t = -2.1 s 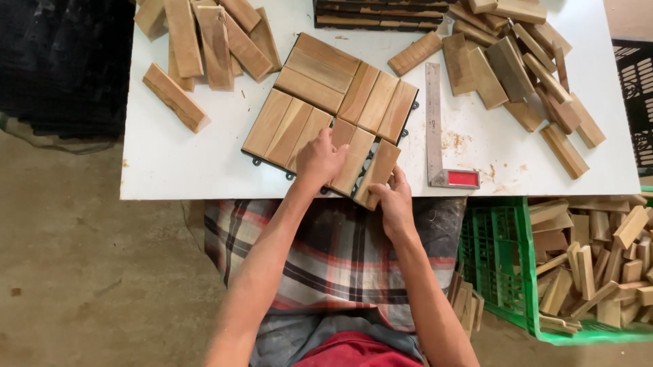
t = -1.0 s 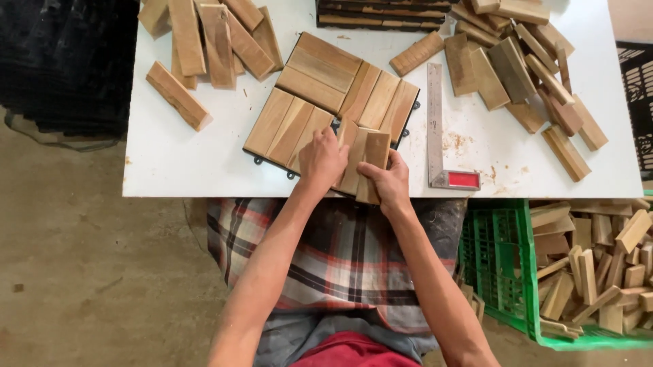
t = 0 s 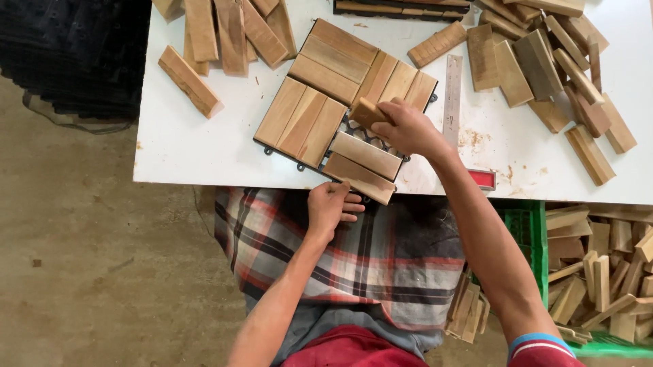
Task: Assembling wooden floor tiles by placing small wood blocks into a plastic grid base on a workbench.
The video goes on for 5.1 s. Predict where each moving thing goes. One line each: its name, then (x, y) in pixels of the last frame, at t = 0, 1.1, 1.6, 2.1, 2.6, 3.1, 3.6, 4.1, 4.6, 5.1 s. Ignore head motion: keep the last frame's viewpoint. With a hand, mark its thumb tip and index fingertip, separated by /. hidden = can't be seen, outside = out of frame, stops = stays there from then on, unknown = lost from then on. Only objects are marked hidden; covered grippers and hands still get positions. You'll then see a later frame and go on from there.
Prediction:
wooden floor tile on black plastic grid base: (346, 108) (346, 108) (346, 108) (346, 108) (349, 109) (356, 125) (358, 142) (352, 149) (347, 153) (347, 153)
dark brown wood slat: (371, 116) (367, 127) (377, 134) (377, 134) (377, 134) (393, 132) (389, 118) (367, 114) (350, 108) (354, 114)
pale wood slat: (365, 156) (359, 152) (366, 154) (366, 154) (366, 154) (395, 155) (408, 133) (390, 117) (372, 101) (374, 104)
reddish two-tone wood slat: (359, 178) (359, 176) (359, 175) (355, 175) (357, 176) (396, 178) (425, 143) (412, 118) (396, 106) (396, 100)
left hand: (347, 184)/(352, 191) (343, 176)/(344, 178) (334, 173)/(329, 162) (336, 173)/(332, 162) (298, 121)/(274, 103) (314, 198)/(295, 182) (338, 195)/(339, 196) (289, 191)/(276, 187) (328, 147)/(314, 120) (330, 148)/(316, 119)
right hand: (374, 130)/(377, 119) (363, 138)/(360, 129) (374, 196)/(382, 175) (372, 196)/(381, 182) (382, 198)/(398, 187) (410, 164)/(432, 144) (414, 134)/(442, 110) (390, 175)/(428, 146) (348, 136)/(350, 116) (378, 141)/(371, 120)

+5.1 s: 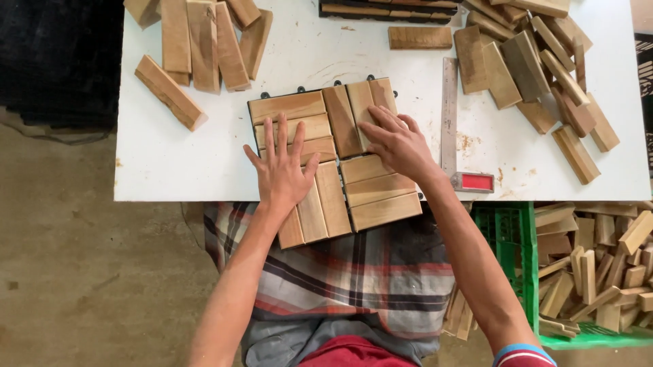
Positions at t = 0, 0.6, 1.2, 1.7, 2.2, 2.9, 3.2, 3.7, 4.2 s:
metal try square with red handle: (449, 142) (449, 142) (449, 142) (449, 142) (449, 142) (453, 163) (449, 170) (392, 178) (342, 182)
left hand: (319, 156)/(303, 126) (318, 154)/(300, 123) (319, 154)/(300, 122) (316, 154)/(295, 118) (316, 154)/(294, 121) (312, 151)/(292, 126) (308, 151)/(290, 128) (327, 155)/(331, 134) (317, 145)/(314, 125)
right hand: (367, 147)/(360, 125) (334, 150)/(332, 127) (394, 136)/(393, 110) (356, 158)/(362, 144) (337, 178)/(365, 140) (455, 195)/(489, 185) (485, 199)/(495, 201) (414, 224)/(415, 230) (364, 224)/(366, 233)

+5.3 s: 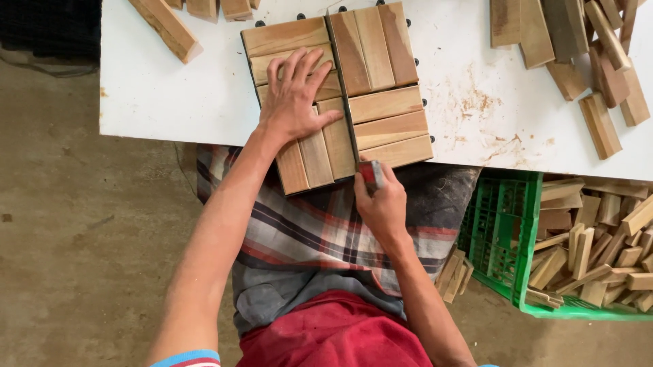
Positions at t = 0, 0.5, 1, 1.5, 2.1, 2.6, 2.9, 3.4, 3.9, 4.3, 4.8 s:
wooden floor tile on black plastic grid base: (342, 97) (342, 97) (342, 97) (342, 97) (342, 97) (342, 97) (342, 97) (342, 97) (344, 101) (343, 121) (360, 113)
dark brown wood slat: (350, 53) (350, 53) (350, 53) (350, 53) (350, 53) (350, 53) (350, 53) (350, 53) (352, 58) (361, 82) (380, 73)
pale wood slat: (374, 49) (374, 49) (374, 49) (374, 49) (374, 49) (374, 49) (374, 49) (374, 49) (380, 53) (388, 84) (409, 75)
reddish two-tone wood slat: (398, 44) (398, 44) (398, 44) (398, 44) (398, 44) (398, 44) (398, 44) (398, 44) (406, 50) (414, 87) (439, 76)
metal try square with red handle: (350, 122) (351, 122) (367, 92) (373, 92) (373, 91) (382, 90) (476, 66) (473, 86) stops
left hand: (342, 116)/(330, 64) (342, 119)/(328, 61) (345, 120)/(321, 109) (275, 120)/(266, 113) (269, 109)/(268, 111) (264, 119)/(256, 115) (244, 154)/(246, 155) (274, 161)/(253, 145) (277, 164)/(273, 161) (264, 158)/(265, 161) (254, 145)/(261, 145)
right hand: (359, 175)/(359, 160) (368, 173)/(369, 160) (419, 137)/(420, 134) (425, 85)/(419, 78) (424, 84)/(421, 76) (438, 82)/(436, 76) (495, 120)/(496, 118) (490, 139)/(488, 141) (420, 161)/(435, 139) (426, 168)/(415, 164) (452, 152)/(425, 154)

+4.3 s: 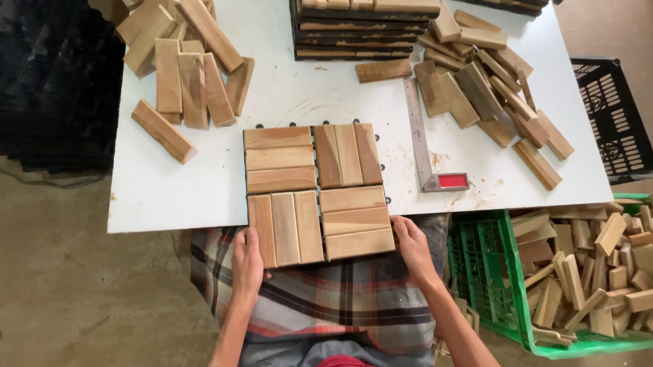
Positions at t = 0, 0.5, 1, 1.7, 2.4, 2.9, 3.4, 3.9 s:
wooden floor tile on black plastic grid base: (317, 189) (329, 180) outside outside outside outside outside outside
dark brown wood slat: (326, 156) (339, 148) outside outside hidden hidden hidden hidden
pale wood slat: (348, 155) (361, 146) outside outside hidden hidden hidden hidden
reddish two-tone wood slat: (368, 154) (383, 145) outside outside hidden hidden hidden hidden
left hand: (251, 229)/(253, 232) (241, 219)/(248, 218) outside/(284, 17) outside outside outside (328, 12)/outside (323, 10)/outside
right hand: (395, 218)/(386, 216) (410, 200)/(390, 206) outside/(463, 16) outside (401, 11)/outside (400, 17)/outside (403, 19)/outside (401, 20)/outside

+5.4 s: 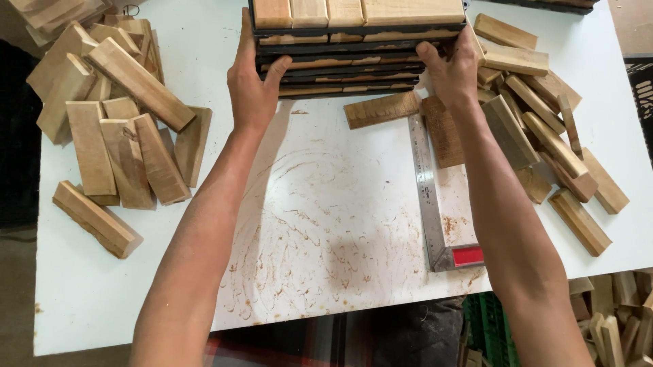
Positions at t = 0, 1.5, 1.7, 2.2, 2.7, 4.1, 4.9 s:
left hand: (288, 53)/(244, 11) (267, 45)/(247, 10) (267, 49)/(244, 14) (279, 71)/(252, 39) (277, 71)/(257, 44) (274, 77)/(254, 55) (291, 94)/(252, 55)
right hand: (417, 45)/(437, 22) (453, 27)/outside (451, 28)/outside (404, 55)/(455, 41) (400, 59)/(438, 30) (394, 72)/(423, 43) (382, 84)/(410, 64)

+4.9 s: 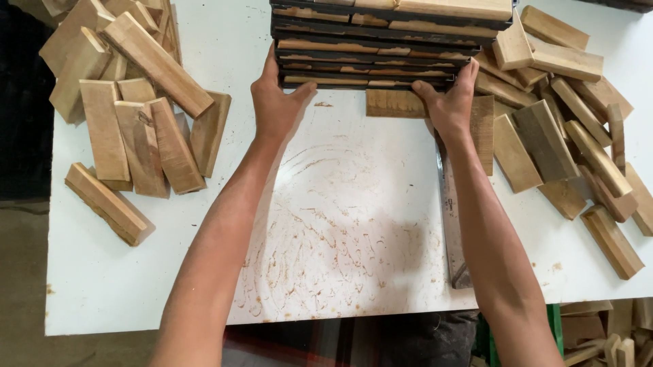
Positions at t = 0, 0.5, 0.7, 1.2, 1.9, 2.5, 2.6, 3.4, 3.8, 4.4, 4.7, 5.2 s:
brown wood slat with rippled grain: (402, 104) (402, 104) (402, 104) (402, 104) (402, 104) (402, 104) (402, 104) (389, 224) (411, 253) (544, 151) stops
left hand: (317, 85)/(278, 40) (311, 85)/(291, 60) (310, 83)/(290, 79) (309, 84)/(287, 84) (312, 82)/(275, 40) (318, 118)/(283, 80) (314, 113)/(282, 78) (291, 219)/(284, 203) (296, 248)/(294, 239) (297, 261)/(297, 253) (301, 268)/(298, 264) (235, 292)/(234, 281)
right hand: (415, 79)/(448, 59) (407, 85)/(480, 60) (408, 85)/(480, 61) (408, 85)/(481, 63) (409, 80)/(479, 62) (405, 79)/(475, 53) (408, 76)/(463, 55) (408, 221)/(389, 217) (443, 256)/(411, 246) (507, 288)/(529, 274) (491, 366)/(502, 357) (443, 344)/(440, 331)

